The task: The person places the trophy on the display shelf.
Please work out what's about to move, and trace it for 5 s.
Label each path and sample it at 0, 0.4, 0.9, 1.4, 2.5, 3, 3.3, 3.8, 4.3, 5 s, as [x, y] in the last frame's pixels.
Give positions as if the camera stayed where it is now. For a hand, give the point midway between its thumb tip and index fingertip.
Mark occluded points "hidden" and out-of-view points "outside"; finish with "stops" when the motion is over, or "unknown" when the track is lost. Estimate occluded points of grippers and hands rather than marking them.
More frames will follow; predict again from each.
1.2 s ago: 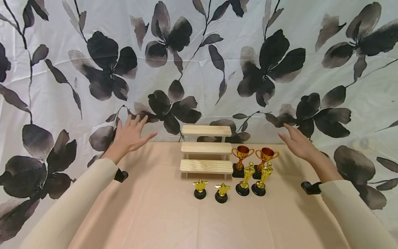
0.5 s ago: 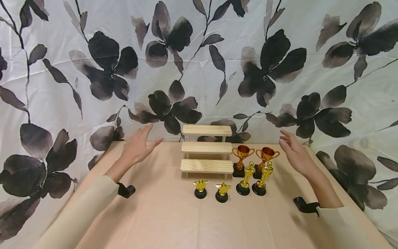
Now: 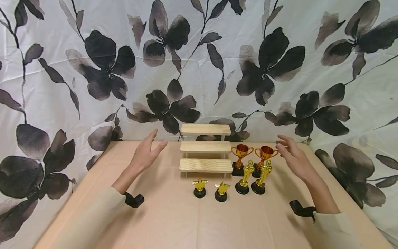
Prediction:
orange-gold cup trophy: [263, 159] [263, 159] [263, 159] [263, 159] [263, 157] [265, 155] [268, 151] [268, 147] [269, 145] [268, 144]
left hand: [165, 135] [172, 141] [181, 153] [190, 164] stops
right hand: [284, 140] [279, 142] [274, 146] [270, 154] [266, 160] [266, 156] [269, 154] [269, 150] [269, 148] [268, 145]

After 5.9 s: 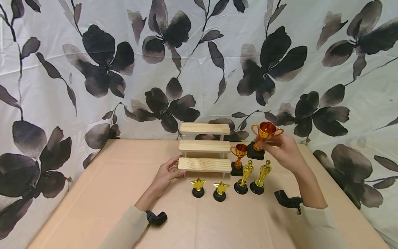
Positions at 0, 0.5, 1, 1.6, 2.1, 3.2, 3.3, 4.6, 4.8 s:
orange-gold cup trophy: [262, 138] [257, 134] [252, 130] [245, 127] [239, 124] [224, 117] [223, 117] [217, 114] [216, 113]
right hand: [262, 142] [257, 136] [251, 133] [246, 130] [240, 126] [226, 119] [225, 119] [219, 116] [219, 115]

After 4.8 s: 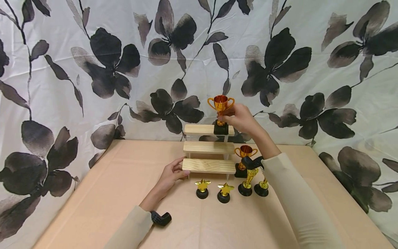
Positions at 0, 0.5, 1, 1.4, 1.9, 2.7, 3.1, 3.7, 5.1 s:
orange-gold cup trophy: [221, 114] [217, 113] [215, 114] [212, 114] [209, 114] [204, 112] [202, 111] [199, 112] [196, 114]
right hand: [223, 116] [219, 115] [217, 116] [214, 116] [211, 115] [207, 113] [205, 112] [202, 113] [199, 115]

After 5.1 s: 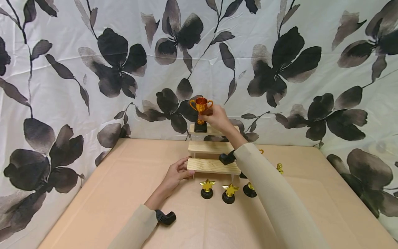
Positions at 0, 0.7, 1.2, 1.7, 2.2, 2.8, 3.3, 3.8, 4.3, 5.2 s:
right hand: [204, 115] [204, 115] [205, 114] [205, 114] [206, 114] [206, 115] [205, 115] [210, 112] [216, 110] [210, 120]

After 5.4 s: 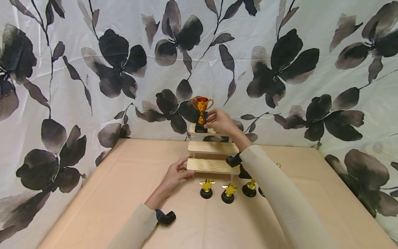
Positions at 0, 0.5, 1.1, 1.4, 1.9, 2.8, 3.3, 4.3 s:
right hand: [210, 119] [216, 115] [220, 118] [226, 119] [240, 129] [266, 145] [272, 152] [275, 165]

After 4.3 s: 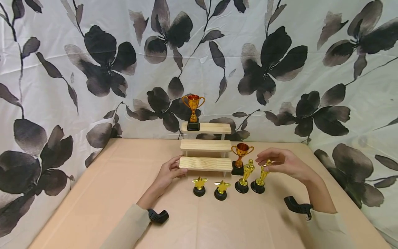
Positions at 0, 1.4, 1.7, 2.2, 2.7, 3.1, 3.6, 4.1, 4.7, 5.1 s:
gold figure statuette trophy: [262, 176] [263, 176] [263, 176] [262, 176] [261, 175] [262, 173] [265, 167] [267, 163] [270, 157] [272, 151]
right hand: [266, 163] [264, 179] [263, 181] [263, 181] [263, 181] [262, 177] [264, 171] [266, 166] [268, 162] [268, 158]

